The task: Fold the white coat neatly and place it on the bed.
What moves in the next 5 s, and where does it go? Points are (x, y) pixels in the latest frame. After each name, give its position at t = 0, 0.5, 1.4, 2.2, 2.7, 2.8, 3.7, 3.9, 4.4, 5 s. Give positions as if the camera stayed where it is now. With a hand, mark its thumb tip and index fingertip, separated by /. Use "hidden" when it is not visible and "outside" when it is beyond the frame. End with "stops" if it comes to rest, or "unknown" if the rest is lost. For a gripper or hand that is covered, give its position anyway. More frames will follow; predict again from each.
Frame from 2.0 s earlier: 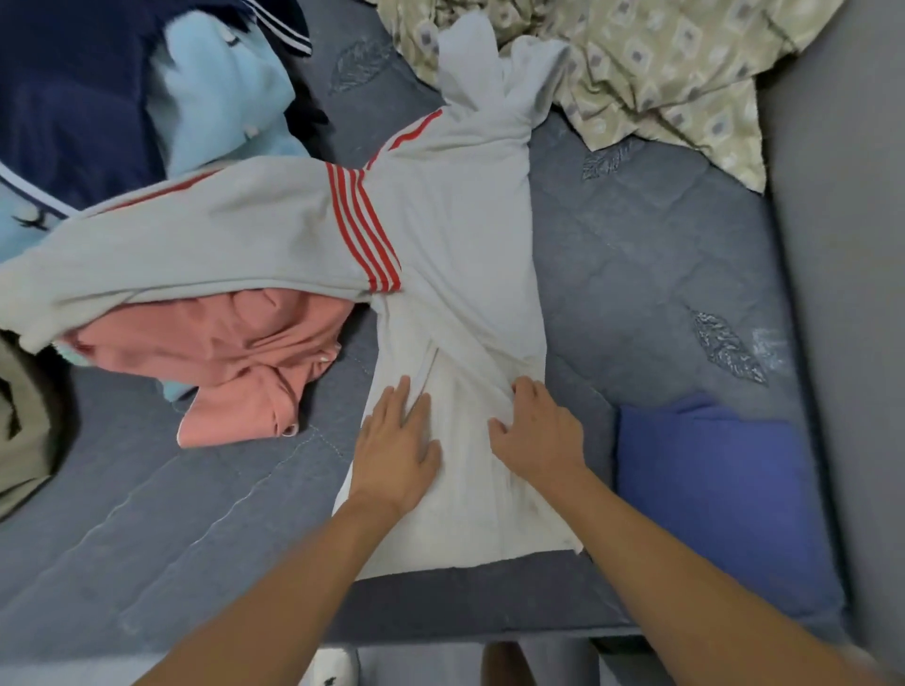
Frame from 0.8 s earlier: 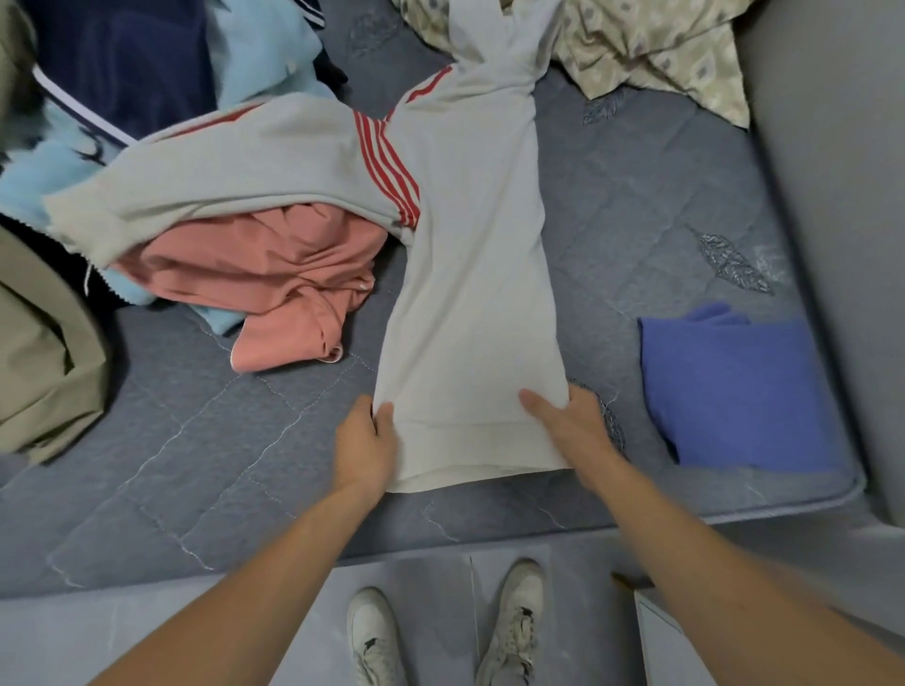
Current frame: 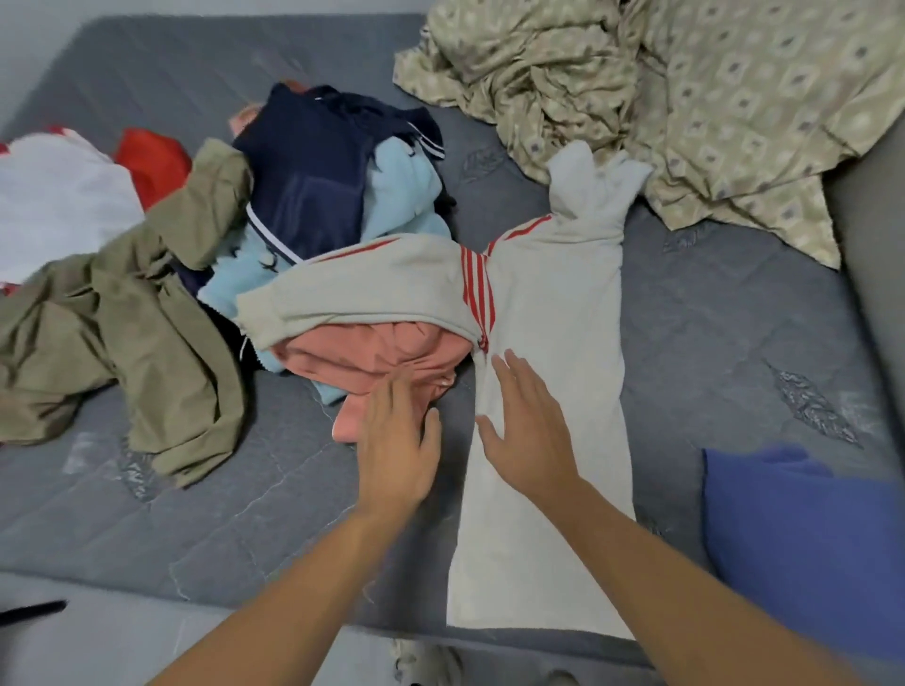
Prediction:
white coat with red stripes: (552, 368) (496, 306) (515, 292) (554, 294) (548, 305) (546, 302) (554, 347) (553, 354) (552, 349) (556, 334)
left hand: (429, 410)/(413, 374) (265, 292)/(244, 301) (288, 261)/(289, 235) (442, 277)/(439, 243) (415, 273)/(382, 255) (409, 262)/(379, 261) (564, 286)/(560, 273) (540, 300)/(528, 269) (543, 307)/(533, 272) (599, 232)/(589, 235)
right hand: (480, 412)/(500, 353) (300, 324)/(305, 262) (352, 271)/(364, 239) (461, 246)/(467, 247) (455, 277)/(458, 272) (438, 279)/(447, 275) (584, 279)/(574, 280) (607, 296)/(609, 280) (602, 303)/(616, 289) (648, 180)/(644, 177)

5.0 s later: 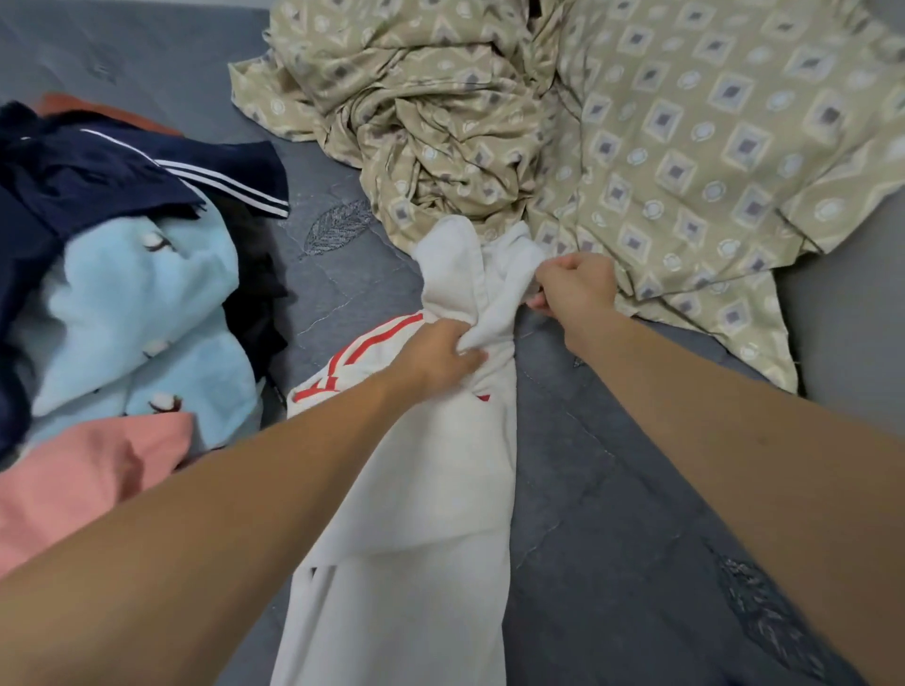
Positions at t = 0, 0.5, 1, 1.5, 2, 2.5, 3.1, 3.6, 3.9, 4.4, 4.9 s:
white coat with red stripes: (424, 502) (420, 497) (424, 484) (419, 486) (419, 481) (417, 484) (418, 485) (414, 478) (414, 469) (412, 473) (412, 515)
left hand: (484, 354)/(471, 355) (469, 288)/(407, 259) (438, 219)/(442, 237) (467, 291)/(446, 298) (468, 295)/(459, 296) (478, 305)/(468, 299) (461, 313)/(454, 313) (451, 250)/(407, 211) (471, 220)/(453, 228) (447, 226)/(439, 218) (448, 341)/(419, 339)
right hand: (550, 281)/(544, 278) (493, 255)/(512, 267) (481, 268)/(460, 233) (497, 265)/(503, 253) (513, 221)/(508, 198) (467, 296)/(484, 302) (477, 319)/(473, 309) (483, 239)/(503, 216) (509, 235)/(496, 229) (515, 195)/(506, 214) (481, 309)/(492, 349)

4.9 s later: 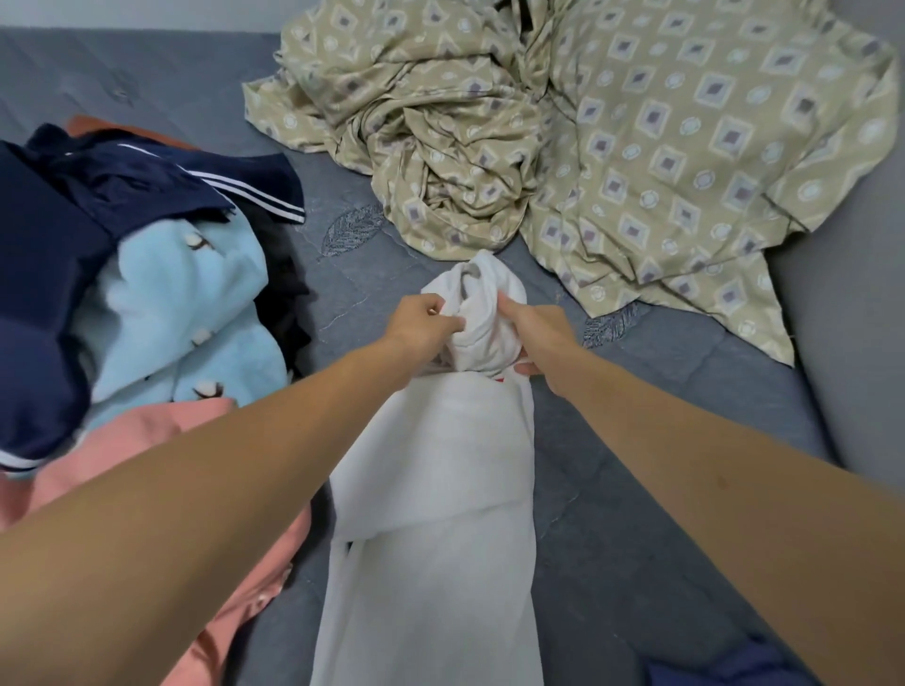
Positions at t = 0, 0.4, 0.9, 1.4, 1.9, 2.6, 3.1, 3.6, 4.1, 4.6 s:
white coat with red stripes: (441, 488) (436, 486) (437, 482) (432, 520) (422, 622) outside outside outside (422, 623) (430, 663)
left hand: (467, 325)/(441, 322) (463, 294)/(438, 307) (430, 331)/(429, 292) (435, 406)/(429, 361) outside outside outside outside outside outside
right hand: (496, 294)/(508, 331) (455, 312)/(481, 301) (481, 341)/(477, 301) (480, 399)/(486, 352) outside outside outside outside outside outside

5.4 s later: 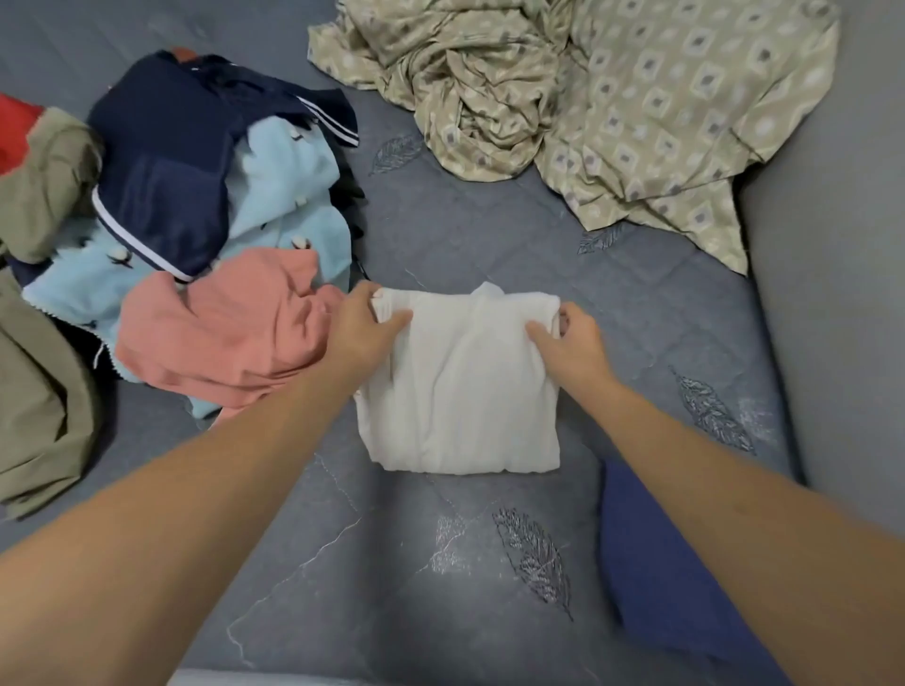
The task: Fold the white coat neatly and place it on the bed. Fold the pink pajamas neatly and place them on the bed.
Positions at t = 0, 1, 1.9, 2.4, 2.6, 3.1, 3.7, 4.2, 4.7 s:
white coat with red stripes: (461, 379) (458, 387) (494, 540) (494, 537) (477, 548) (487, 550) stops
pink pajama top: (233, 328) (233, 328) (233, 328) (233, 328) (233, 328) (257, 350) (242, 351) (232, 344) (240, 301)
left hand: (404, 316)/(387, 304) (403, 414)/(351, 405) (439, 574)/(383, 545) (489, 535)/(481, 480) (436, 501)/(423, 442) (224, 385)/(196, 303) (158, 286)/(156, 295) (96, 115)/(14, 60) unknown
right hand: (530, 326)/(542, 316) (504, 381)/(541, 378) (564, 563)/(612, 531) (513, 513)/(520, 463) (487, 500)/(497, 447) (235, 383)/(242, 304) (284, 274)/(288, 302) outside/(193, 76) (155, 276)/(226, 239)

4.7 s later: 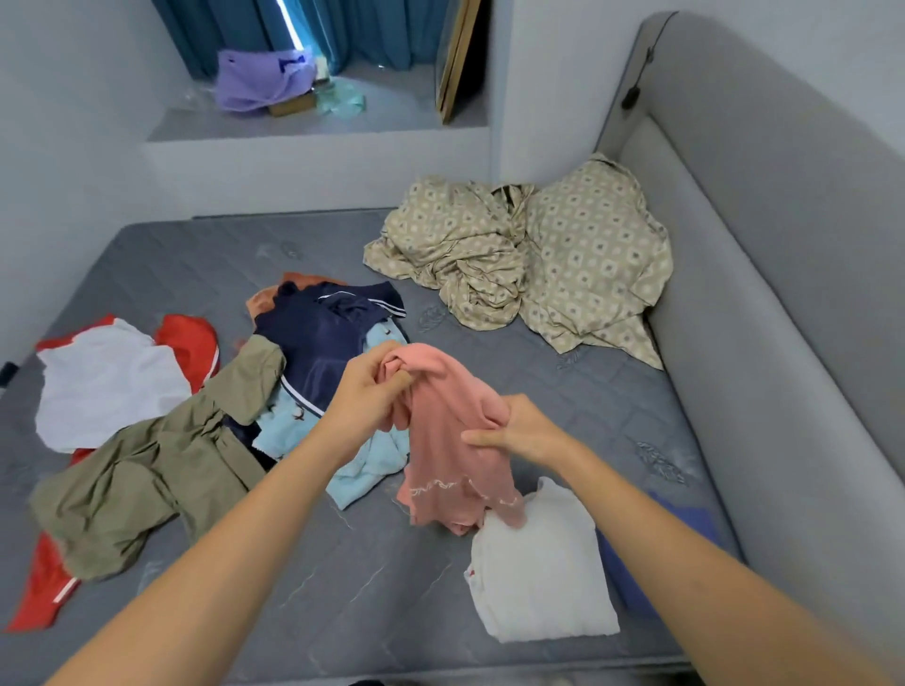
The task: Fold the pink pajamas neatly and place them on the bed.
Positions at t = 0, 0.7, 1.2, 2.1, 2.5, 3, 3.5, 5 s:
pink pajama top: (452, 441) (490, 409) (469, 412) (473, 380) (440, 377) (462, 382) (448, 394) (497, 280)
left hand: (409, 374)/(426, 368) (473, 316)/(456, 324) (465, 290)/(468, 294) (424, 341)/(417, 327) (408, 284)/(399, 287) (423, 261)/(403, 261) (457, 273)/(430, 235) (343, 66)/(267, 79)
right hand: (464, 442)/(473, 431) (473, 341)/(481, 315) (515, 382)/(482, 375) (517, 237)/(523, 252) (539, 243)/(535, 243) (554, 251)/(552, 245) (481, 264)/(460, 228) (637, 90)/(628, 87)

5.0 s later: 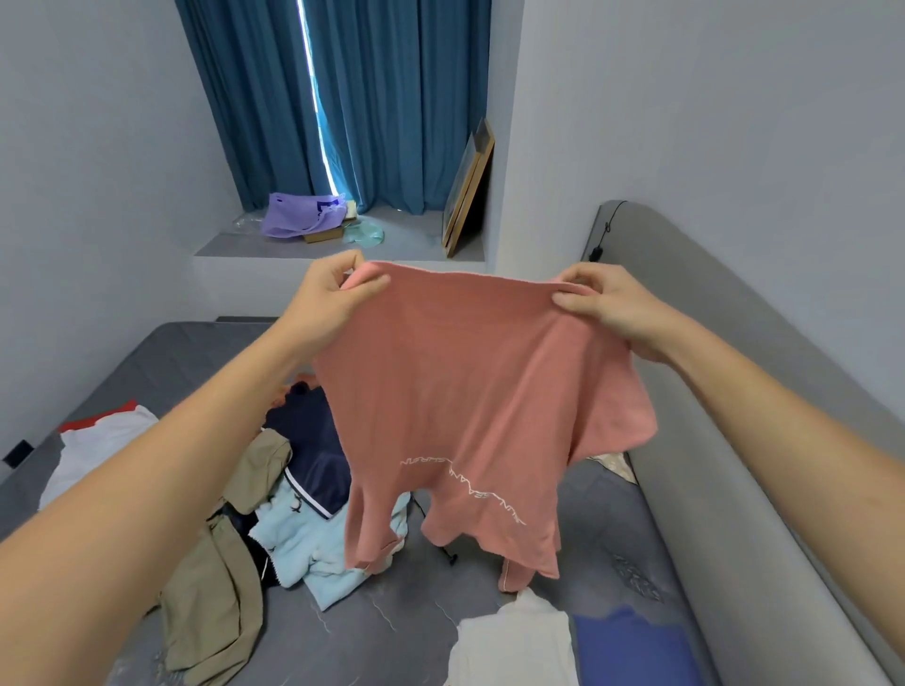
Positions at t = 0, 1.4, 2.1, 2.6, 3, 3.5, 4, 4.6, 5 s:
pink pajama top: (474, 403) (482, 331) (436, 438) (456, 418) (458, 486) (462, 454) (502, 397) (546, 429) (592, 437)
left hand: (390, 281)/(350, 291) (404, 424)/(416, 421) (452, 335)/(449, 344) (442, 383)/(451, 337) (444, 377)/(440, 391) (363, 335)/(363, 345) (523, 445)/(474, 396) (540, 432)/(513, 407) (538, 366)/(546, 369)
right hand: (556, 300)/(552, 297) (530, 160)/(523, 157) (450, 384)/(466, 359) (455, 382)/(472, 367) (482, 370)/(481, 374) (560, 358)/(553, 365) (530, 317)/(521, 302) (580, 317)/(572, 303) (642, 350)/(626, 355)

